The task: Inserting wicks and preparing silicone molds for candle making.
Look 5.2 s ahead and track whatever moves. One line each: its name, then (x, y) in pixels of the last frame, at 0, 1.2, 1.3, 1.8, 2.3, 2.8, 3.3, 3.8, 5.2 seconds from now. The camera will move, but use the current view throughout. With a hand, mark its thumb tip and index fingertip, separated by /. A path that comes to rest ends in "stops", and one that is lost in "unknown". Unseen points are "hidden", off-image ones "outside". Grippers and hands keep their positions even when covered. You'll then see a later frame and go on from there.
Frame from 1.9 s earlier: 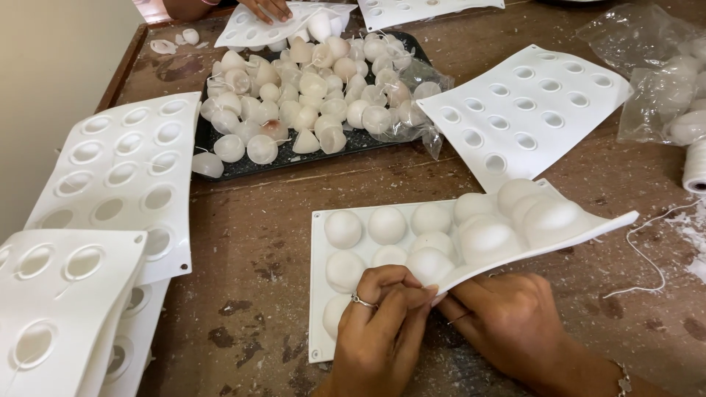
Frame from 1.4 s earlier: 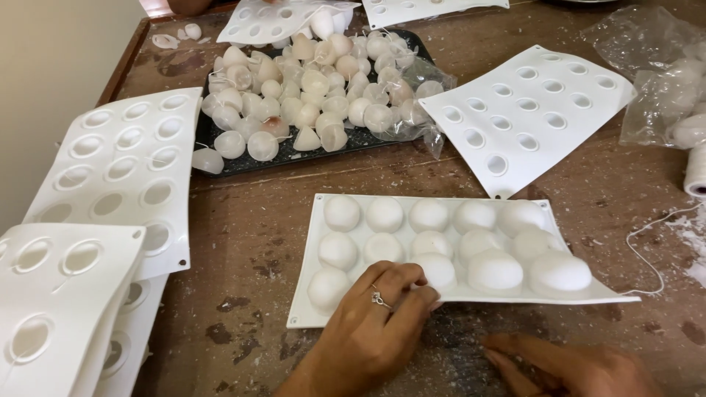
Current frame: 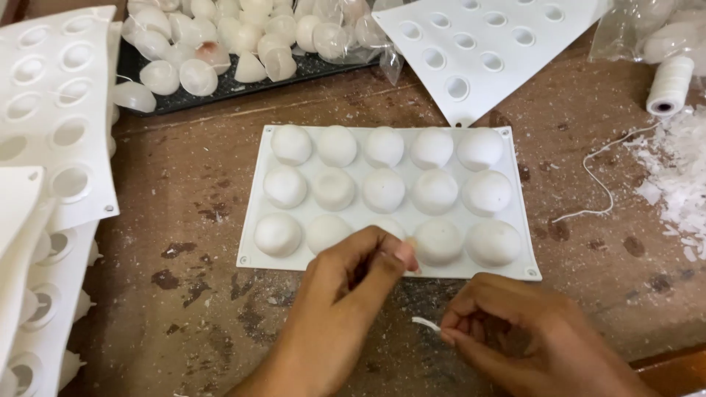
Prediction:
small bunch of cut white wicks: (426, 323) (368, 226) (372, 228) (376, 245) (350, 315) (350, 315) (350, 315) hidden hidden
short white wick: hidden hidden hidden hidden (365, 240) (401, 268) (398, 267) (410, 273) hidden
left hand: (410, 258)/(409, 272) (383, 256)/(385, 236) (383, 262)/(387, 245) (387, 269)/(391, 254) (373, 253)/(376, 239) (396, 286)/(398, 265) (400, 278)/(394, 280) (399, 264)/(392, 270) (379, 284)/(389, 240)
right hand: (457, 345)/(457, 330) (404, 266)/(406, 239) (406, 257)/(409, 236) (412, 263)/(413, 249) (414, 284)/(413, 265) (411, 266)/(410, 251) (416, 275)/(412, 262) (415, 286)/(408, 266) (410, 292)/(402, 266)

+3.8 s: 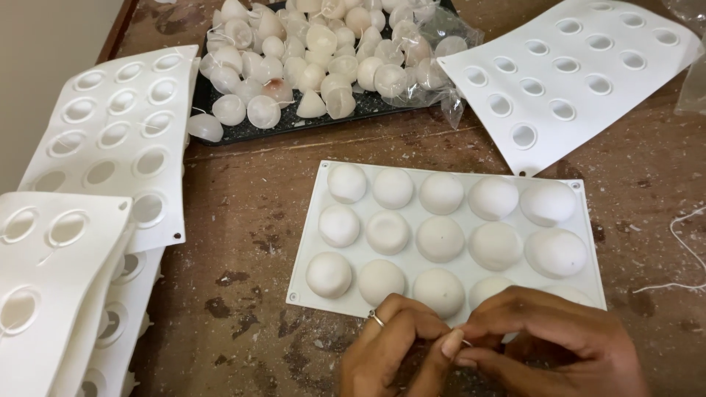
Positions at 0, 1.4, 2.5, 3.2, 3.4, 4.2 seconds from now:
short white wick: (466, 342) hidden (480, 340) stops
left hand: (455, 332)/(447, 338) (433, 353)/(446, 307) (459, 344)/(458, 334) (461, 350)/(461, 340) (459, 346)/(462, 337) (460, 347)/(465, 334)
right hand: (469, 355)/(462, 332) (463, 361)/(456, 332) (488, 318)/(481, 309) (490, 317)/(488, 309) (489, 317)/(482, 314) (488, 316)/(479, 313)

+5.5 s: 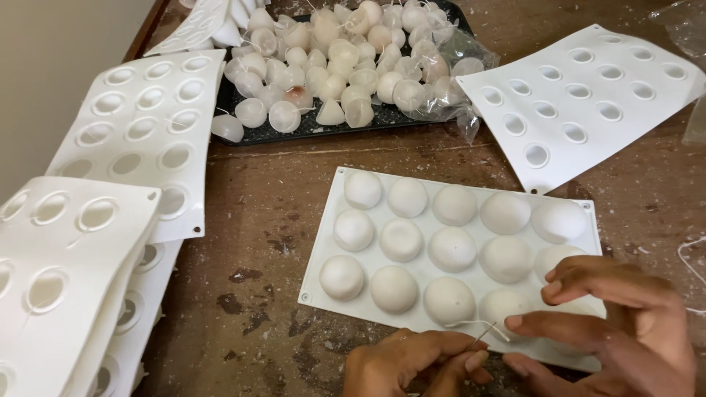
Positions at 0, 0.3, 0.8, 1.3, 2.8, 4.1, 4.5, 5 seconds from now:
white silicone dome mold: (451, 250) (451, 250) (451, 250) (447, 265) (453, 266) (477, 242) (484, 239) (481, 236)
thin metal needle: (485, 332) (463, 322) (427, 305) (394, 290) (397, 289) (419, 184) (419, 197) (409, 209)
short white wick: (483, 323) hidden hidden hidden (409, 269) (408, 156) (406, 176) (402, 186)
left hand: (473, 356)/(476, 347) (466, 358)/(471, 345) outside/(477, 388) (396, 328)/(381, 276) (391, 358)/(380, 275) (438, 222)/(420, 213) (429, 236)/(420, 235) (417, 246)/(421, 247)
right hand: (507, 347)/(524, 316) (493, 369)/(482, 327) (515, 372)/(506, 353) (431, 272)/(425, 258) (401, 290)/(403, 271) (449, 286)/(434, 297) (450, 282)/(438, 279) (435, 293)/(437, 292)

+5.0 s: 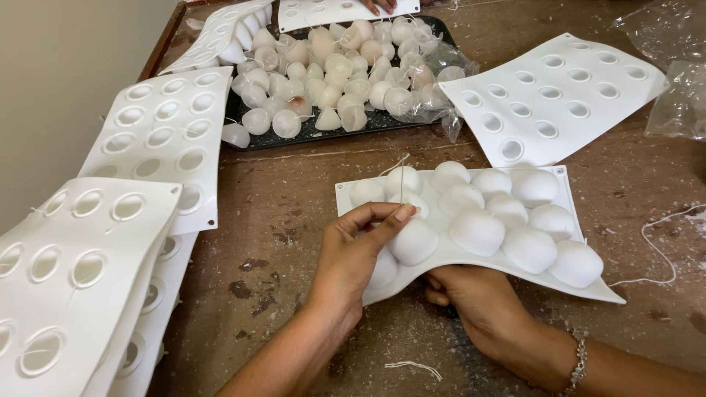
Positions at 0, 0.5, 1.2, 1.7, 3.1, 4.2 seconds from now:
white silicone dome mold: (466, 215) (465, 216) (469, 215) (467, 215) (459, 212) (461, 199)
thin metal needle: (402, 184) (378, 195) (383, 198) (398, 203) hidden hidden
short white wick: (395, 164) (351, 176) (352, 178) (381, 176) hidden hidden
left hand: (407, 215)/(411, 219) (400, 217)/(396, 214) (409, 225)/(400, 224) (412, 278)/(392, 239) (390, 230)/(392, 203) (395, 227)/(396, 215)
right hand: (424, 265)/(426, 265) (430, 260)/(431, 260) (432, 256)/(434, 254) (437, 253)/(430, 259) (490, 320)/(491, 296) (412, 232)/(423, 231)

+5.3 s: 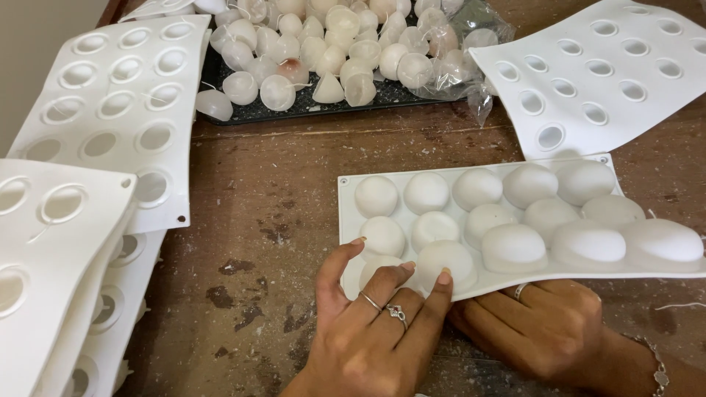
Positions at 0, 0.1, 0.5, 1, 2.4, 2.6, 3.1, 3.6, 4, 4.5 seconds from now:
white silicone dome mold: (491, 225) (491, 227) (497, 240) (493, 267) stops
small bunch of cut white wicks: outside outside outside outside (456, 342) (455, 337) hidden hidden hidden hidden
short white wick: hidden hidden hidden hidden hidden hidden (458, 341) (450, 347) (455, 336) (437, 360)
left hand: (436, 299)/(442, 281) (437, 300)/(443, 282) (431, 312)/(444, 282) (441, 347)/(455, 289) (442, 361)/(440, 335) (431, 356)/(436, 331) (441, 354)/(440, 337) (447, 363)/(446, 342) (444, 360)/(442, 342) (452, 381)/(455, 352)
right hand: (455, 309)/(464, 290) (455, 312)/(463, 290) (461, 310)/(467, 297) outside (476, 351)/(472, 332) (479, 353)/(477, 335) (481, 355)/(469, 336) (482, 365)/(477, 339) (485, 347)/(476, 328) (490, 341)/(486, 326)

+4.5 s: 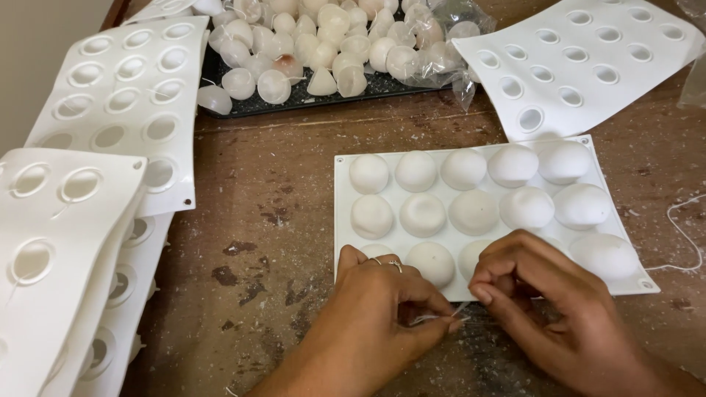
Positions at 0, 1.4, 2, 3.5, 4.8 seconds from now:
short white wick: (432, 318) hidden hidden (475, 292) hidden
left hand: (445, 334)/(448, 311) (464, 342)/(457, 281) (445, 316)/(448, 302) (462, 306)/(470, 289) (450, 287)/(452, 260)
right hand: (480, 301)/(476, 288) (488, 320)/(478, 301) (480, 312)/(471, 296) (474, 320)/(467, 301) (516, 274)/(503, 270)

